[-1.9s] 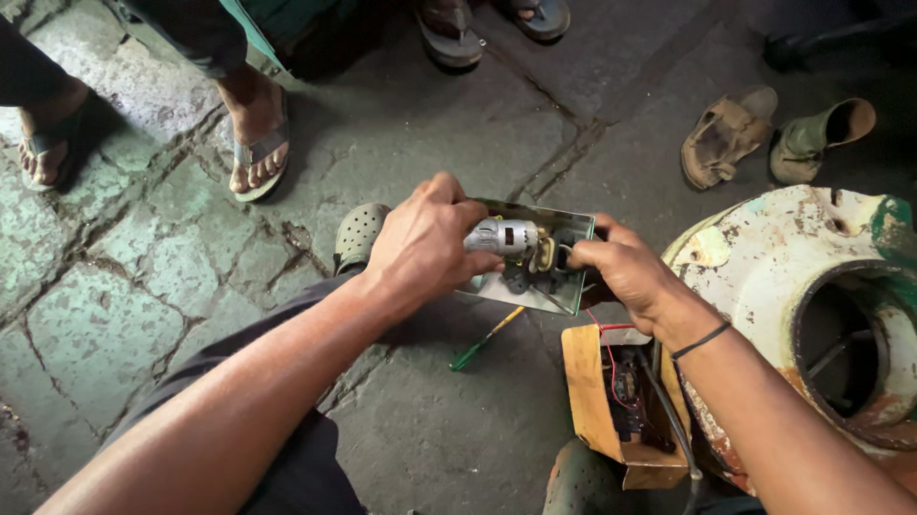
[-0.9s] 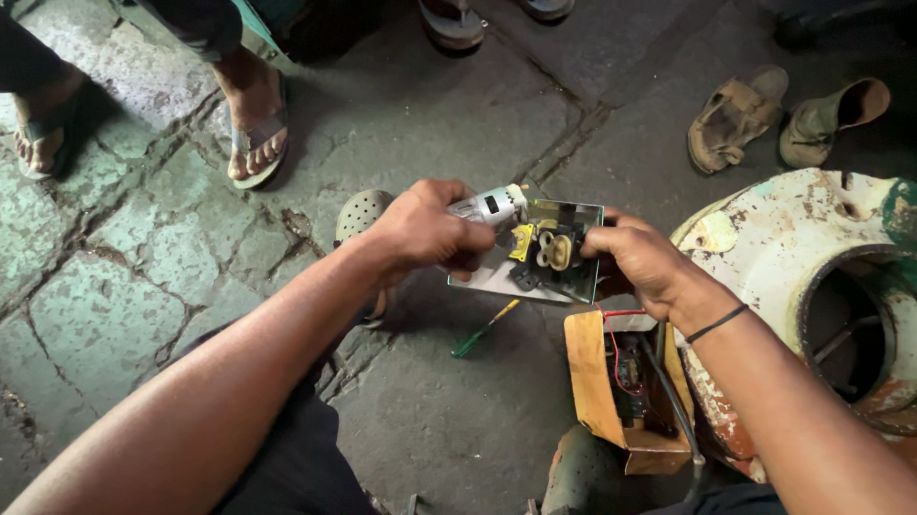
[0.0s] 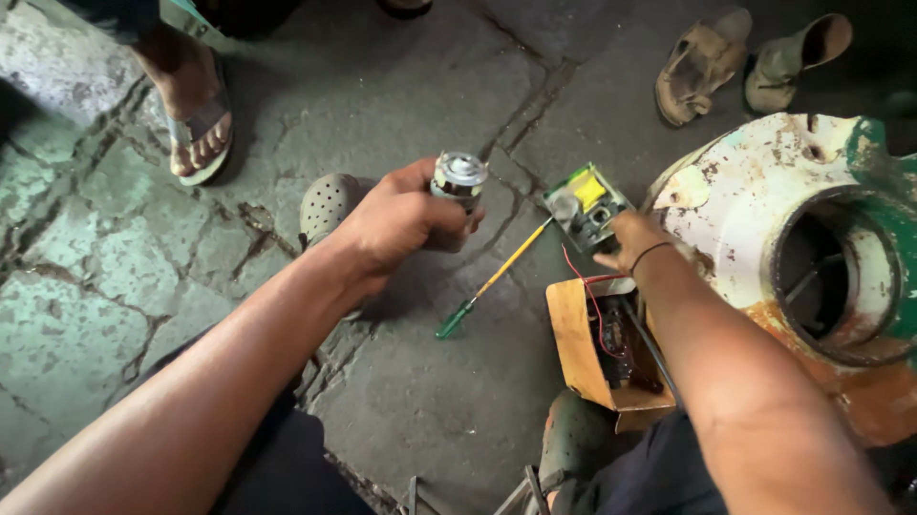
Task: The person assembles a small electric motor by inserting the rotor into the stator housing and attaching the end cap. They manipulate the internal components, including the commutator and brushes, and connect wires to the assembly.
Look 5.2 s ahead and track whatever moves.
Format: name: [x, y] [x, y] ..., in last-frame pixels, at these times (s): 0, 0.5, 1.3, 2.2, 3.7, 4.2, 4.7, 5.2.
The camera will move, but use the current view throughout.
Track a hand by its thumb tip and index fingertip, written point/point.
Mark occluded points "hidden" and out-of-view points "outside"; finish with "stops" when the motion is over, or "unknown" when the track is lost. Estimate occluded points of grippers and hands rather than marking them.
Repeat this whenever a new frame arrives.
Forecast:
silver cylindrical motor housing: [456, 200] [469, 196] [544, 230] [533, 234] [503, 206] [498, 200] stops
small round motor end cap: [461, 170] [477, 170] [583, 221] [591, 226] [574, 188] [548, 190] stops
left hand: [461, 221]/[472, 196] [487, 215]/[487, 202] [570, 266]/[563, 207] [583, 260]/[540, 219] [544, 215]/[526, 204] [552, 197]/[526, 188] [541, 200]/[525, 191] [541, 195]/[526, 186]
right hand: [615, 221]/[615, 215] [598, 187]/[624, 167] [580, 244]/[576, 199] [608, 254]/[588, 207] [589, 200]/[558, 158] [559, 208]/[537, 151] [567, 204]/[539, 153] [572, 207]/[541, 157]

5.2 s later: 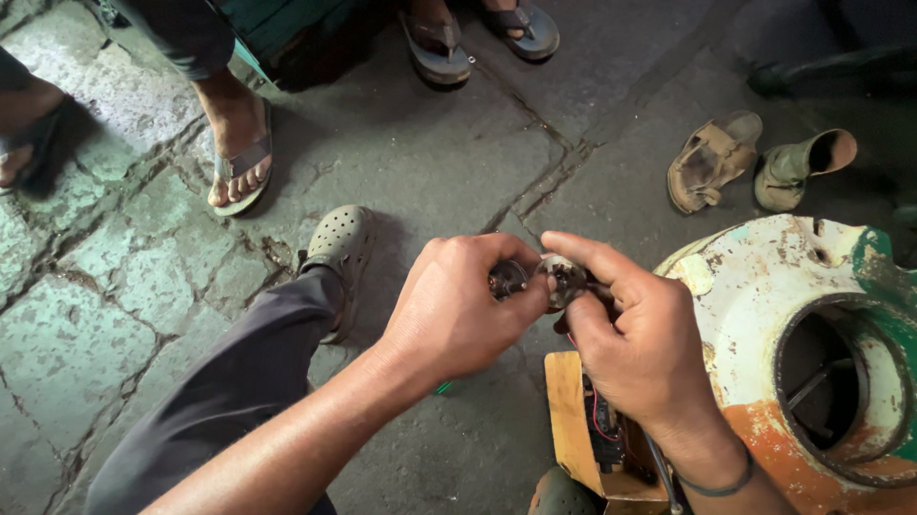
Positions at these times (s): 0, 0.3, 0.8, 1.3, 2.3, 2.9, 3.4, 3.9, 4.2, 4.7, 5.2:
silver cylindrical motor housing: [506, 279] [497, 262] [491, 280] [504, 262] [541, 287] [543, 286] [545, 277] [573, 257] [573, 270] [565, 268] [446, 215]
small round motor end cap: [560, 279] [590, 257] [536, 367] [532, 348] stops
left hand: [548, 282]/[534, 269] [569, 261]/[534, 252] [500, 223]/[514, 238] [521, 289]/[502, 244] [542, 312]/[558, 261] [555, 313]/[561, 256] [545, 318]/[558, 248] [592, 306]/[567, 214] [603, 327]/[575, 232] [600, 301]/[562, 252] [456, 192]/[457, 177]
right hand: [578, 296]/[552, 242] [600, 266]/[583, 223] [540, 372]/[531, 358] [577, 275]/[572, 256] [550, 295]/[570, 276] [550, 289]/[585, 281] [569, 276]/[581, 254] [629, 261]/[597, 250] [618, 286]/[581, 270] [635, 285]/[592, 269] [776, 244]/[749, 311]

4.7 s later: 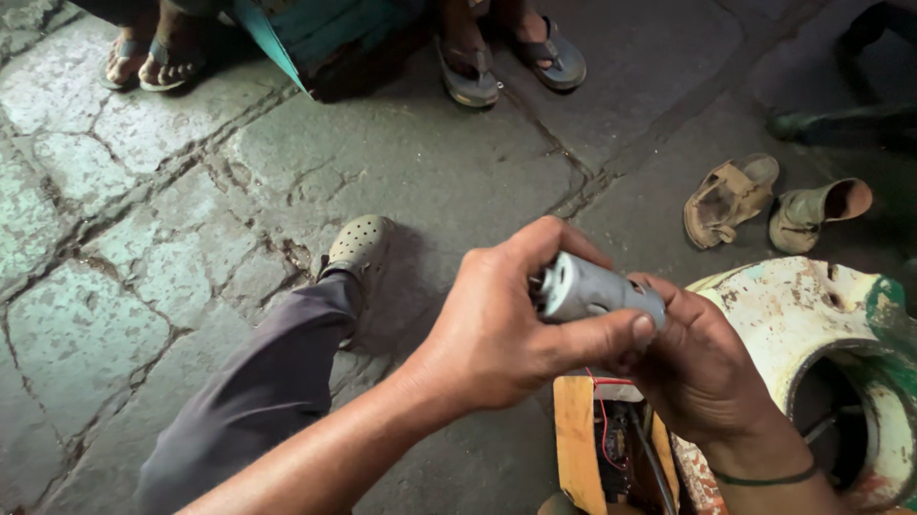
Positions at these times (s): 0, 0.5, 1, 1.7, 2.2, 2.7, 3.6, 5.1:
silver cylindrical motor housing: [599, 295] [484, 234] [475, 281] [500, 312] [523, 346] [524, 353] [523, 342] [525, 325]
motor rotor with copper windings and shaft: hidden [763, 296] [682, 306] [640, 293] [623, 297] [628, 292] [615, 286] [624, 235]
left hand: [634, 331]/[594, 279] [498, 213]/[497, 197] [463, 189]/[493, 247] [535, 228]/[534, 259] [566, 262]/[565, 296] [559, 242]/[559, 312] [553, 254]/[554, 301] [544, 240]/[541, 277]
right hand: [659, 315]/[614, 296] [806, 287]/[776, 350] [741, 303]/[705, 329] [691, 297]/[675, 296] [674, 294]/[657, 306] [679, 288]/[658, 295] [650, 313]/[656, 279] [673, 246]/[669, 224]

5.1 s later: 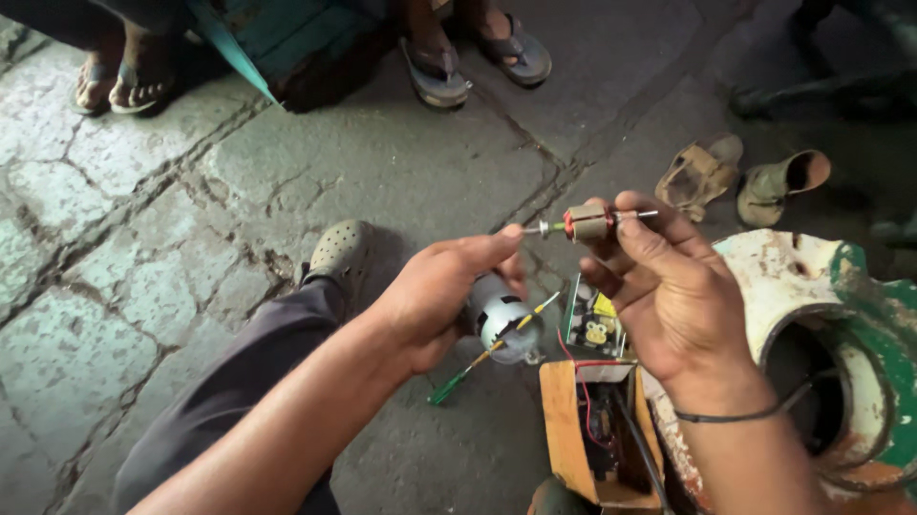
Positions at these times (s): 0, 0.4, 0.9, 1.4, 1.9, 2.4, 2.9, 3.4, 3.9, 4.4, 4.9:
silver cylindrical motor housing: [500, 315] [496, 337] [490, 336] [496, 338] [499, 345] [494, 352] [500, 350] [507, 352] [517, 343] [497, 316] [475, 294]
motor rotor with copper windings and shaft: [589, 222] [545, 232] [523, 235] [524, 227] [525, 235] [529, 237] [529, 246] [532, 258] [544, 210] [574, 136] [563, 142]
left hand: [513, 231]/[513, 268] [510, 231]/[536, 276] [503, 248]/[517, 266] [500, 242]/[527, 274] [505, 234]/[531, 270] [503, 231]/[534, 286] [504, 238]/[535, 291] [507, 252]/[538, 297] [483, 245]/[547, 287] [457, 228]/[501, 261] [429, 210]/[470, 242]
right hand: [635, 229]/[630, 208] [594, 221]/[576, 187] [576, 231]/[565, 186] [545, 237]/[530, 209] [538, 245]/[540, 218] [533, 247]/[525, 225] [565, 227]/[538, 223] [558, 232]/[541, 242] [575, 186]/[563, 195] [604, 123]/[600, 128] [591, 127]/[591, 130]

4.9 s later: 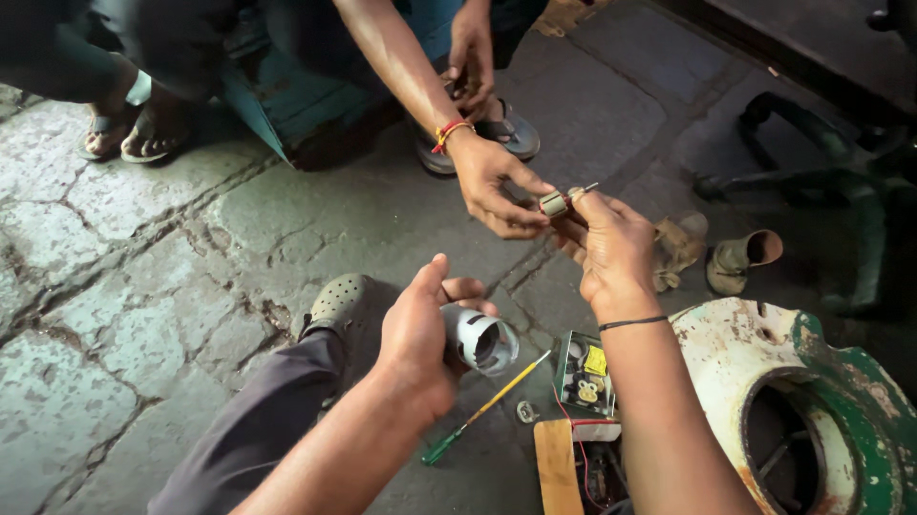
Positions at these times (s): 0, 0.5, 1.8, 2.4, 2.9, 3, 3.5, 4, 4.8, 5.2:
silver cylindrical motor housing: [479, 338] [486, 327] [543, 316] [594, 296] [584, 292] [579, 292] [584, 287] [579, 295] [603, 290] [606, 303]
motor rotor with copper windings and shaft: [555, 205] [490, 75] stops
left hand: [438, 259]/[475, 289] [475, 252]/[472, 275] [509, 252]/[537, 275] [568, 304]/[580, 268] [532, 276]/[557, 257] [525, 263]/[553, 261] [550, 269]/[558, 269] [541, 259]/[553, 294] [563, 267]/[574, 261] [576, 289]/[585, 263]
right hand: [579, 193]/[577, 195] [565, 255]/[572, 236] [553, 358]/[570, 337] [638, 295]/[596, 292] [600, 311]/[575, 292] [591, 312]/[566, 295] [588, 306]/[575, 295] [585, 310]/[577, 299] [606, 306]/[587, 282] [603, 340]/[583, 299]

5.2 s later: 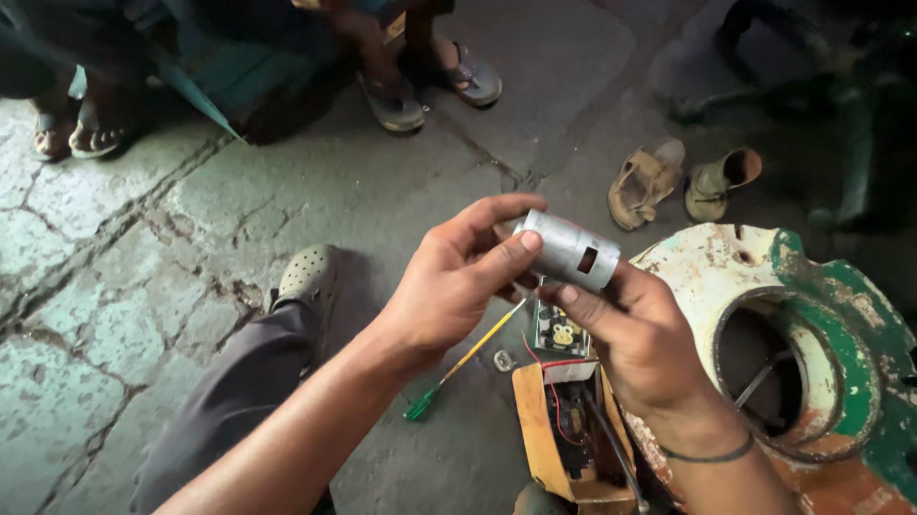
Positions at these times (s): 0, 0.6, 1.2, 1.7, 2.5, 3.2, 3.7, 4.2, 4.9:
silver cylindrical motor housing: [569, 250] [557, 255] [549, 244] [520, 252] [499, 267] [507, 257] [526, 271] [531, 269] [505, 246]
left hand: [532, 240]/[545, 210] [538, 280]/[551, 211] [516, 258]/[517, 208] [528, 260]/[516, 227] [467, 252]/[510, 223] [482, 256]/[493, 202] [506, 279]/[523, 221] [490, 258]/[519, 211] [468, 215]/[486, 194]
right hand: [569, 289]/[548, 249] [602, 252]/[543, 245] [554, 275]/[547, 231] [520, 286]/[532, 261] [507, 300]/[548, 234] [513, 289]/[544, 238] [504, 299]/[539, 235] [509, 298]/[544, 241] [499, 300]/[555, 244]

